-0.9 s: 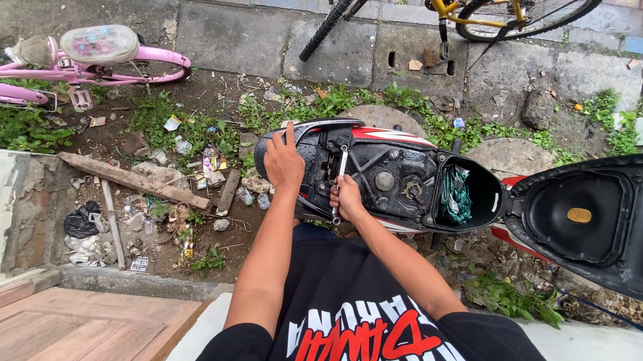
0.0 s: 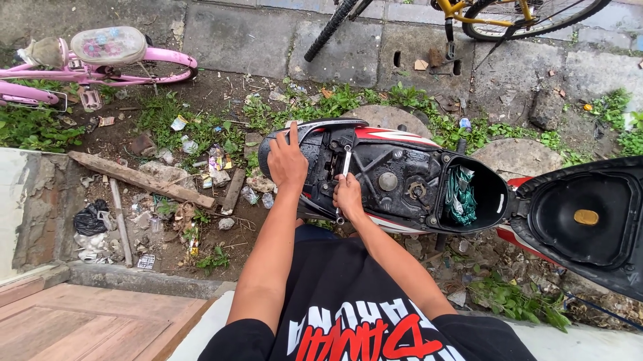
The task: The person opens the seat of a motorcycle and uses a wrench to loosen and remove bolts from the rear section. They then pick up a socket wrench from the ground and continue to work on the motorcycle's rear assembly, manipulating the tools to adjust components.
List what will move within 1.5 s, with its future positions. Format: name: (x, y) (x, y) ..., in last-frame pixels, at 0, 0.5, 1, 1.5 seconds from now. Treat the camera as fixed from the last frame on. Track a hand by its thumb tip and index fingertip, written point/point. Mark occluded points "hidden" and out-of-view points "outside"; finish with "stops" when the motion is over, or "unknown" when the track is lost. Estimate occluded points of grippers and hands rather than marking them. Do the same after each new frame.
right hand: (342, 175)/(335, 177) (341, 175)/(335, 179) (341, 176)/(336, 182) (334, 189)/(339, 195)

